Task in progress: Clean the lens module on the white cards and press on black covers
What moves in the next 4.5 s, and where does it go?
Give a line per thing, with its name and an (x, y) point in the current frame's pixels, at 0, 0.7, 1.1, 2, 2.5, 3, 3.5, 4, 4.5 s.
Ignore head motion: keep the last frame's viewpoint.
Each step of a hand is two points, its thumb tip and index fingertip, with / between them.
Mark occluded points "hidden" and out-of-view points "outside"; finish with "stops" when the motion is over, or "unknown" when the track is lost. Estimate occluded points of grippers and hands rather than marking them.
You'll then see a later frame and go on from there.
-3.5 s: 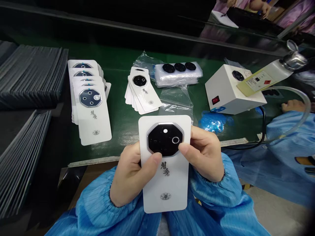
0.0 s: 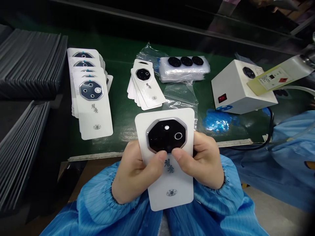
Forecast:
white card with black cover fitted: (168, 161) (163, 172) (164, 168) (172, 178) (172, 177) (170, 166) (171, 159) (172, 156) (175, 162)
left hand: (166, 150)/(167, 163) (164, 143)/(179, 138) (175, 155)/(173, 156) (174, 177)/(201, 174) (176, 165)/(195, 160) (173, 153)/(179, 155) (174, 149)/(175, 155) (174, 148)/(173, 155) (171, 135)/(181, 139)
right hand: (171, 150)/(178, 159) (179, 146)/(175, 166) (178, 156)/(190, 175) (190, 157)/(193, 183) (188, 161)/(193, 181) (181, 151)/(182, 165) (173, 152)/(179, 156) (175, 148)/(180, 156) (186, 139)/(187, 154)

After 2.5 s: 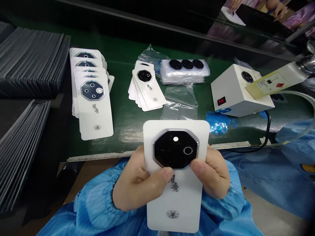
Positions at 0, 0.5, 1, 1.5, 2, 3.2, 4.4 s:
white card with black cover fitted: (175, 178) (173, 167) (173, 160) (174, 157) (177, 163) (156, 160) hidden
empty clear plastic sheet: (181, 104) (181, 104) (181, 104) (181, 104) (181, 104) (181, 104) (182, 116)
left hand: (178, 166)/(198, 162) (175, 154)/(181, 157) (176, 150)/(177, 157) (176, 149)/(174, 157) (173, 136)/(183, 141) (153, 119)/(154, 131) (172, 130)/(171, 125)
right hand: (190, 163)/(196, 182) (183, 153)/(184, 166) (175, 153)/(180, 157) (176, 150)/(182, 157) (188, 140)/(189, 155) (165, 148)/(162, 152) (190, 94)/(191, 91)

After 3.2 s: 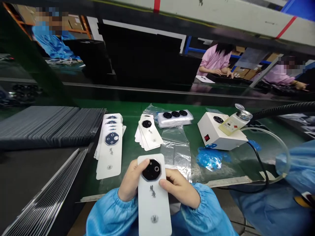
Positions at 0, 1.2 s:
left hand: (151, 157)/(153, 168) (169, 167)/(168, 162)
right hand: (159, 180)/(159, 188) (181, 134)/(182, 131)

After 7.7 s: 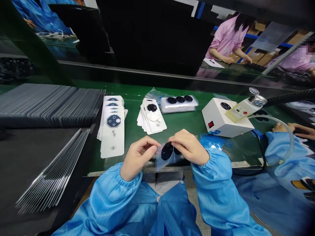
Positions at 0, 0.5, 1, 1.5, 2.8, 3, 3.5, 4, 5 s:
clear sheet of six black covers: (170, 151) (168, 150) (170, 148) (171, 144) (176, 151) (176, 150) (176, 154) stops
left hand: (156, 146)/(160, 148) (158, 153)/(160, 148) (162, 148)/(162, 146) (165, 145)/(163, 147) (157, 187)/(163, 185) (161, 186)/(163, 189) (159, 182)/(161, 187) (163, 183)/(162, 189) (164, 179)/(165, 185)
right hand: (172, 142)/(168, 145) (170, 140)/(166, 143) (169, 139)/(167, 142) (170, 145)/(172, 145) (185, 184)/(185, 181) (169, 178)/(167, 168) (171, 184)/(167, 176) (165, 184)/(165, 182) (168, 178)/(168, 180)

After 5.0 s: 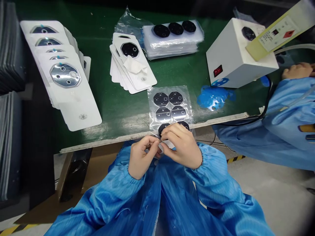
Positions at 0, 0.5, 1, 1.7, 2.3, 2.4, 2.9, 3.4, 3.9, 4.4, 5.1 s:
white card with bare lens module: (74, 94) (74, 94) (74, 94) (74, 94) (74, 94) (74, 94) (74, 94) (74, 94) (55, 93) (178, 151) (193, 151)
clear sheet of six black covers: (170, 113) (171, 113) (170, 113) (162, 113) (164, 112) (166, 113) (171, 111) (175, 103) (175, 101) stops
blue protective lens film: (65, 75) (65, 75) (65, 75) (65, 75) (65, 75) (65, 75) (65, 75) (65, 75) (42, 70) (178, 126) (201, 132)
left hand: (158, 142)/(159, 147) (160, 142)/(160, 147) (152, 142)/(151, 147) (145, 147)/(145, 150) (179, 136)/(182, 141) (180, 136)/(182, 140) (184, 135)/(185, 140) (143, 130)/(144, 129) (94, 108)/(71, 88) (176, 141)/(166, 119) (190, 143)/(189, 123)
right hand: (163, 141)/(162, 142) (165, 138)/(163, 144) (170, 115)/(170, 119) (177, 98)/(179, 101) (177, 106)/(180, 105) (178, 95)/(180, 93) (182, 55)/(186, 53) (181, 56)/(183, 49) (140, 124)/(136, 113) (188, 121)/(191, 102) (210, 127)/(211, 122)

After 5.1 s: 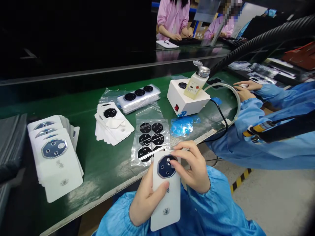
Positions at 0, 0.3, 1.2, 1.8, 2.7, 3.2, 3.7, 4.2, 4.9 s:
white card with bare lens module: (166, 187) (172, 189) (159, 186) (155, 190) (160, 187) (250, 157) (189, 187) (112, 192) (97, 195)
small white wipe: (114, 123) (114, 123) (114, 123) (114, 123) (114, 123) (114, 123) (114, 123) (115, 122) (113, 146)
blue protective lens film: (167, 167) (176, 169) (161, 171) (156, 169) (180, 134) (181, 127) (180, 127) hidden hidden
left hand: (167, 178)/(164, 157) (172, 181)/(171, 161) (161, 183)/(164, 163) (159, 182)/(159, 165) (165, 170)/(153, 149) (259, 140)/(257, 138) (200, 179)/(192, 149) (103, 176)/(90, 157) (90, 181)/(77, 163)
right hand: (173, 160)/(170, 157) (180, 157)/(181, 161) (167, 159)/(167, 163) (161, 164)/(161, 167) (180, 131)/(179, 135) (179, 127)/(180, 124) (176, 127)/(177, 126) (110, 119)/(115, 114) (109, 141)/(112, 140)

